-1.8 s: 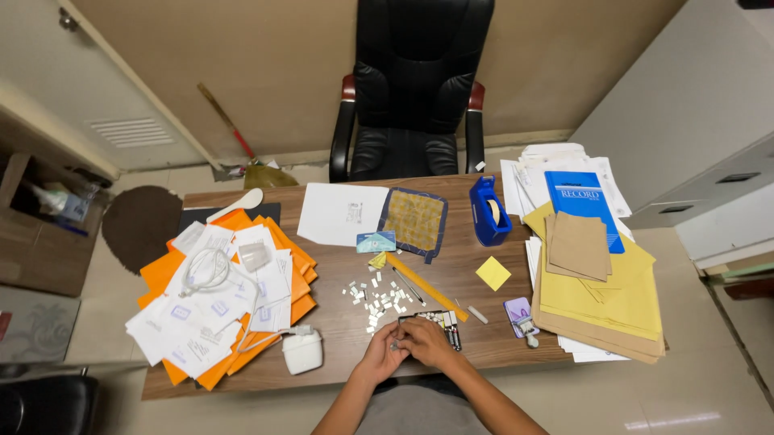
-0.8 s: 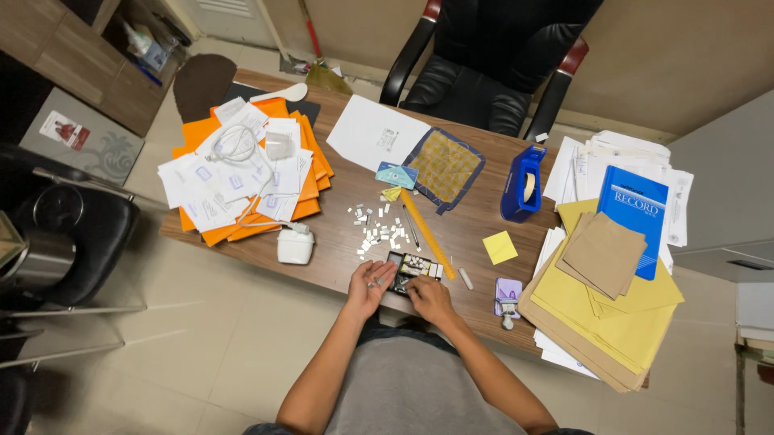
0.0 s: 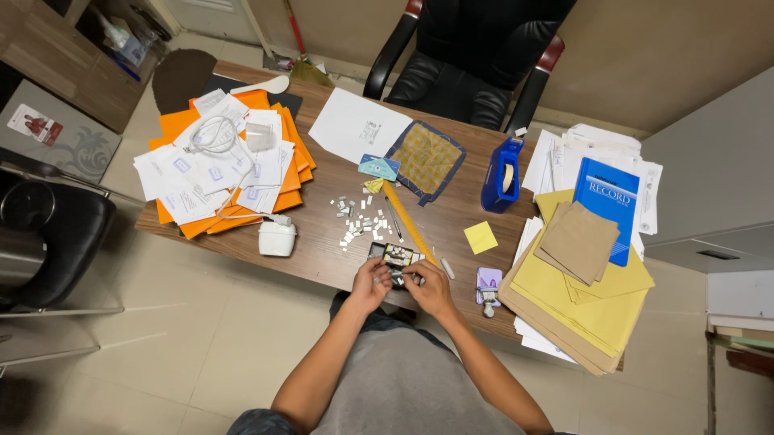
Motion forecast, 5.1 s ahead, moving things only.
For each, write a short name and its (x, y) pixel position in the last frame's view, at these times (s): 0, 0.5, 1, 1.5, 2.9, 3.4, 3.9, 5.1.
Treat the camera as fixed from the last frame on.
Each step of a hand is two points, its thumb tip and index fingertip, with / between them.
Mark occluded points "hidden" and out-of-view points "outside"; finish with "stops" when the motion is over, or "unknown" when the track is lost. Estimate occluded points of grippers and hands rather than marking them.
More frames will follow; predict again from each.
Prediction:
handful of small metal clips: (377, 280) (366, 265) (378, 269) (362, 252) hidden hidden hidden hidden
left hand: (379, 258)/(385, 262) (369, 241)/(376, 246) (393, 246)/(404, 256) (377, 232)/(377, 241) (386, 237)/(398, 255) (379, 233)/(394, 246) (387, 237)/(403, 253) (360, 242)/(366, 215)
right hand: (405, 277)/(405, 271) (397, 277)/(400, 269) (384, 267)/(385, 261) (396, 279)/(397, 275) (390, 257)/(394, 256) (396, 264)/(399, 259) (374, 258)/(378, 254) (400, 267)/(401, 267)

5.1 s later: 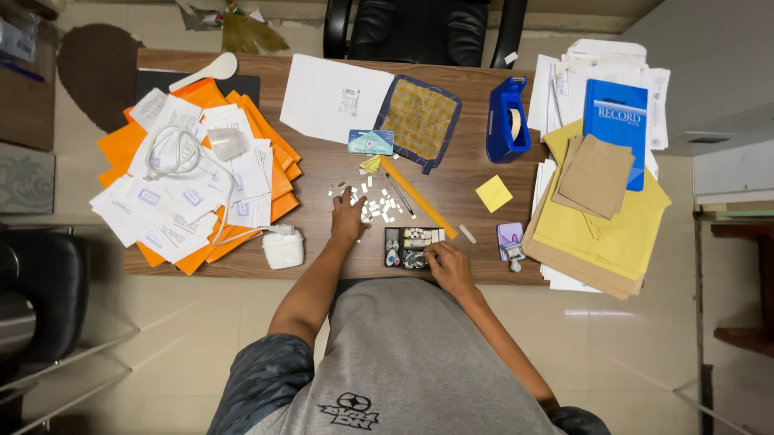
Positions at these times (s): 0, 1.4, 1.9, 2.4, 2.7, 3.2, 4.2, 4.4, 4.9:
bunch of small white pieces: (376, 208) (364, 216) (352, 224) (342, 223) (351, 216) (356, 215) (366, 220) (372, 219) (380, 227)
left hand: (368, 229)/(365, 198) (359, 215)/(358, 209) (339, 208)/(344, 213) (343, 209)/(345, 211) (351, 203)/(355, 204) (356, 203)/(359, 204) (369, 199)/(372, 202) (381, 200)/(384, 203) (384, 206)/(389, 211)
right hand: (427, 253)/(427, 253) (380, 220)/(371, 208) (383, 217)/(377, 204) (380, 219)/(377, 208) (375, 212)/(374, 207) (373, 224)/(378, 199) (365, 225)/(369, 216) (367, 225)/(371, 214) (384, 228)/(381, 221)

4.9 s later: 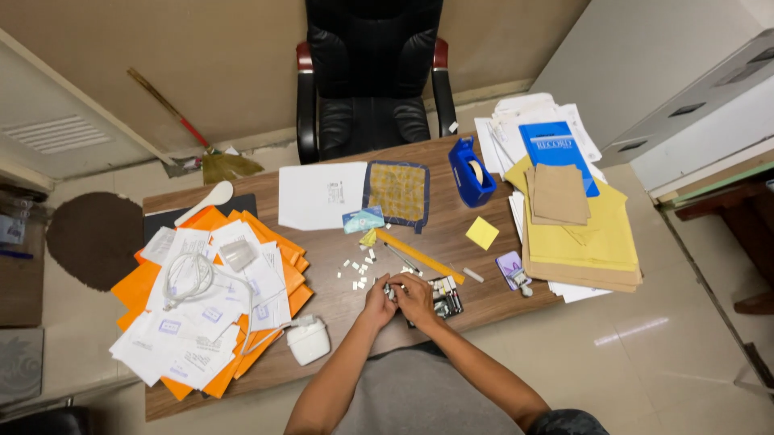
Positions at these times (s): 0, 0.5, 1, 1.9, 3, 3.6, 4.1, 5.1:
bunch of small white pieces: (389, 291) (392, 304) (412, 313) hidden (402, 299) (411, 304) (404, 300) (418, 302)
left hand: (387, 273)/(393, 277) (389, 284)/(393, 294) (402, 293)/(411, 306) (425, 291)/(445, 308) (391, 276)/(410, 285) (410, 278)/(427, 289) (396, 278)/(415, 283) (412, 284)/(427, 286)
right hand: (395, 286)/(391, 280) (440, 298)/(439, 295) (437, 305)/(436, 301) (452, 310)/(451, 303) (443, 306)/(444, 301) (426, 301)/(429, 293) (434, 301)/(440, 290) (435, 307)/(437, 296)

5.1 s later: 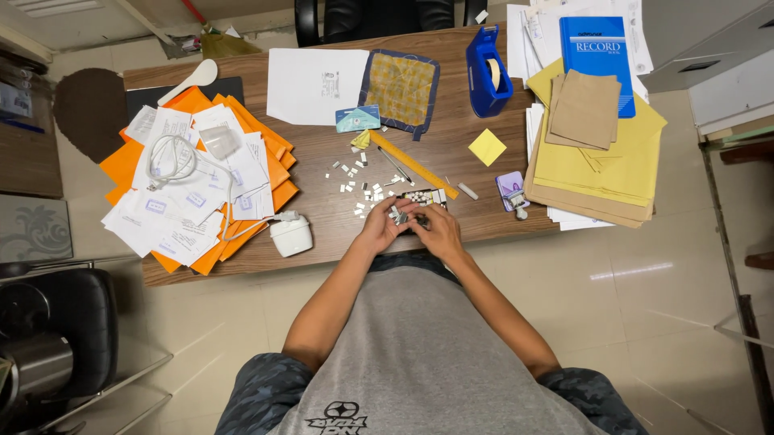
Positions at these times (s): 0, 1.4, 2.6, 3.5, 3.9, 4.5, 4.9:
right hand: (410, 223)/(414, 212) (412, 221)/(415, 210) (417, 220)/(419, 207) (420, 212)/(423, 200) (419, 221)/(425, 208) (413, 214)/(413, 206) (414, 223)/(418, 210)

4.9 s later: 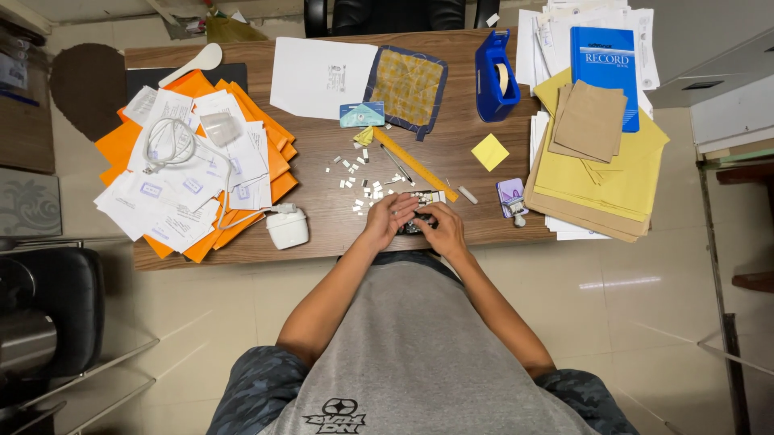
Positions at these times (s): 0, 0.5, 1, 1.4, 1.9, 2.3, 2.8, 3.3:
left hand: (394, 194)/(409, 196) (407, 195)/(422, 198) (417, 196)/(433, 199) (424, 200)/(437, 198) (384, 193)/(382, 186) (373, 223)/(366, 183) (367, 205)/(360, 169) (370, 200)/(375, 184)
right hand: (414, 223)/(419, 210) (430, 218)/(428, 213) (424, 220)/(426, 211) (425, 221)/(424, 214) (432, 225)/(432, 223) (418, 197)/(419, 195) (390, 201)/(391, 188) (385, 199)/(383, 184)

